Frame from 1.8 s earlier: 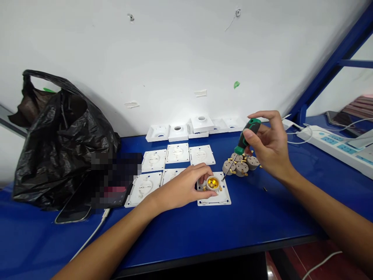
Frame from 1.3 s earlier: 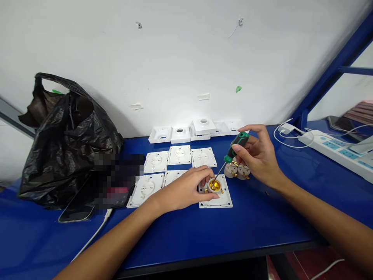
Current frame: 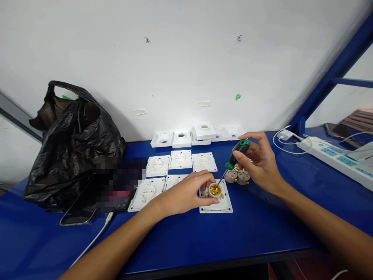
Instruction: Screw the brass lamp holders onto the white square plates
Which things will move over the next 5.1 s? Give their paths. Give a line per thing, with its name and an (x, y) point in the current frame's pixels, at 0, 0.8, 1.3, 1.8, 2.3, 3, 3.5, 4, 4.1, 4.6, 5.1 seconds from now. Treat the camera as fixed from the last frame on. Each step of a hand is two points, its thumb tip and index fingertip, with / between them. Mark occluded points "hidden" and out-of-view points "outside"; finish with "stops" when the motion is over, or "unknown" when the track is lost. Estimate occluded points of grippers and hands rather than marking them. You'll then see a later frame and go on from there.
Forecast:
green and black screwdriver: (234, 159) (233, 159) (232, 163) (225, 167) (219, 168) stops
left hand: (221, 203)/(213, 191) (220, 203)/(214, 191) (221, 203)/(213, 192) (221, 203)/(214, 191) (222, 204)/(219, 186) (221, 203)/(212, 192) (219, 205)/(214, 191) (219, 205)/(216, 189) (219, 204)/(218, 187) (220, 204)/(215, 191) (220, 204)/(216, 190)
right hand: (232, 154)/(239, 141) (232, 154)/(240, 142) (230, 160)/(238, 146) (220, 171)/(217, 157) (211, 172)/(209, 153) (219, 169)/(214, 147) (217, 170)/(213, 149) (218, 172)/(211, 147) (217, 175)/(210, 151) (216, 173)/(216, 148) (216, 173)/(216, 147)

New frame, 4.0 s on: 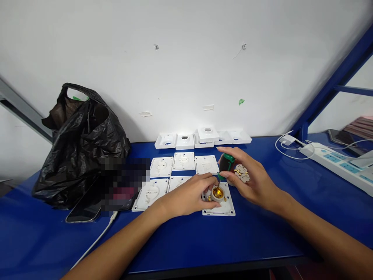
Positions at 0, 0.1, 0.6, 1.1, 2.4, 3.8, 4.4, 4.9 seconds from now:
right hand: (222, 174)/(216, 149) (221, 177)/(215, 153) (221, 176)/(221, 151) (221, 175)/(221, 149) (220, 176)/(216, 148) (221, 179)/(223, 156) (221, 180)/(218, 155) (221, 177)/(221, 150)

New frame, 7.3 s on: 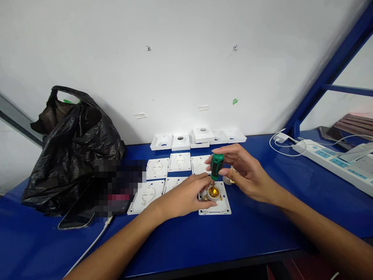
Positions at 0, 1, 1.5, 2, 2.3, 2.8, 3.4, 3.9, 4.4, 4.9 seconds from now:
green and black screwdriver: (216, 169) (218, 167) (220, 168) (218, 167) (214, 167) (217, 167) (217, 168) (216, 168) (217, 168) (232, 153)
left hand: (217, 206)/(216, 192) (218, 206)/(216, 191) (217, 205)/(215, 192) (217, 205)/(215, 192) (217, 205)/(217, 190) (218, 206)/(216, 192) (217, 205)/(216, 191) (217, 206)/(220, 187) (218, 207)/(217, 191) (218, 207)/(210, 196)
right hand: (220, 172)/(213, 154) (216, 176)/(218, 153) (217, 177)/(217, 155) (217, 175)/(217, 152) (217, 175)/(212, 150) (216, 178)/(216, 153) (216, 180)/(216, 155) (217, 176)/(216, 154) (217, 176)/(217, 154) (225, 148)/(231, 132)

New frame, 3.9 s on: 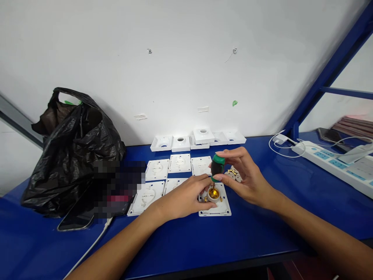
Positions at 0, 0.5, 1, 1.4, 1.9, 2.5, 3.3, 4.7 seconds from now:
green and black screwdriver: (217, 169) (217, 169) (232, 154) (248, 156) (249, 169) (245, 171) (237, 163) (235, 180)
brass lamp holder: (214, 194) (214, 194) (213, 194) (214, 194) (214, 194) (215, 196) (216, 207) (215, 207)
white square plate: (214, 200) (215, 200) (215, 200) (216, 201) (216, 200) (217, 202) (217, 214) (217, 217)
small dark screw: hidden hidden (265, 201) (265, 201) (265, 201) (264, 199) (220, 204) hidden
left hand: (217, 207)/(220, 188) (218, 208)/(218, 192) (219, 208)/(210, 197) (220, 209)/(210, 198) (221, 207)/(211, 198) (221, 205)/(219, 197) (231, 221)/(209, 207) (232, 216)/(212, 211)
right hand: (217, 177)/(216, 155) (217, 177)/(218, 155) (226, 149)/(231, 134) (242, 146)/(245, 135) (234, 166)/(235, 156) (233, 170)/(232, 159) (235, 158)/(247, 144) (229, 185)/(246, 164)

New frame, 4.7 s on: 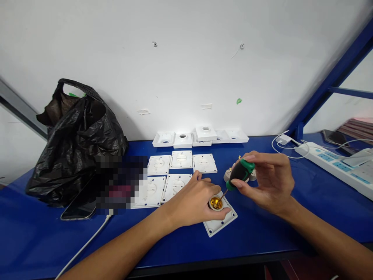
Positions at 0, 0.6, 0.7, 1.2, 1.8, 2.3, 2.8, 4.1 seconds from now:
green and black screwdriver: (237, 177) (239, 180) (237, 181) (236, 183) (235, 188) (231, 191) (230, 176) (227, 177)
left hand: (231, 213)/(212, 207) (231, 213)/(214, 207) (231, 212)/(212, 207) (229, 210)/(213, 206) (230, 212)/(213, 207) (230, 212)/(215, 206) (234, 225)/(214, 203) (230, 217)/(213, 203)
right hand: (231, 182)/(250, 160) (232, 186)/(256, 165) (232, 189)/(252, 169) (230, 194)/(247, 174) (229, 202)/(243, 177) (225, 205)/(229, 183) (226, 183)/(238, 161) (230, 182)/(224, 161)

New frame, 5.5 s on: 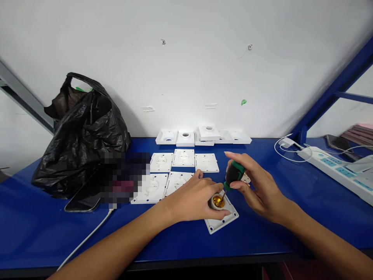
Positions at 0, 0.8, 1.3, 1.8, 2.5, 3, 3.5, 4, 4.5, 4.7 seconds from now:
left hand: (231, 216)/(225, 200) (231, 218)/(214, 204) (231, 218)/(215, 203) (231, 218)/(217, 202) (231, 216)/(218, 201) (231, 217)/(218, 201) (231, 216)/(219, 201) (231, 216)/(214, 204) stops
right hand: (231, 182)/(225, 154) (225, 179)/(231, 152) (227, 180)/(234, 152) (229, 178)/(234, 155) (229, 184)/(228, 157) (229, 185)/(237, 160) (230, 185)/(233, 157) (228, 182)/(234, 156) (228, 183)/(234, 157) (228, 182)/(238, 157)

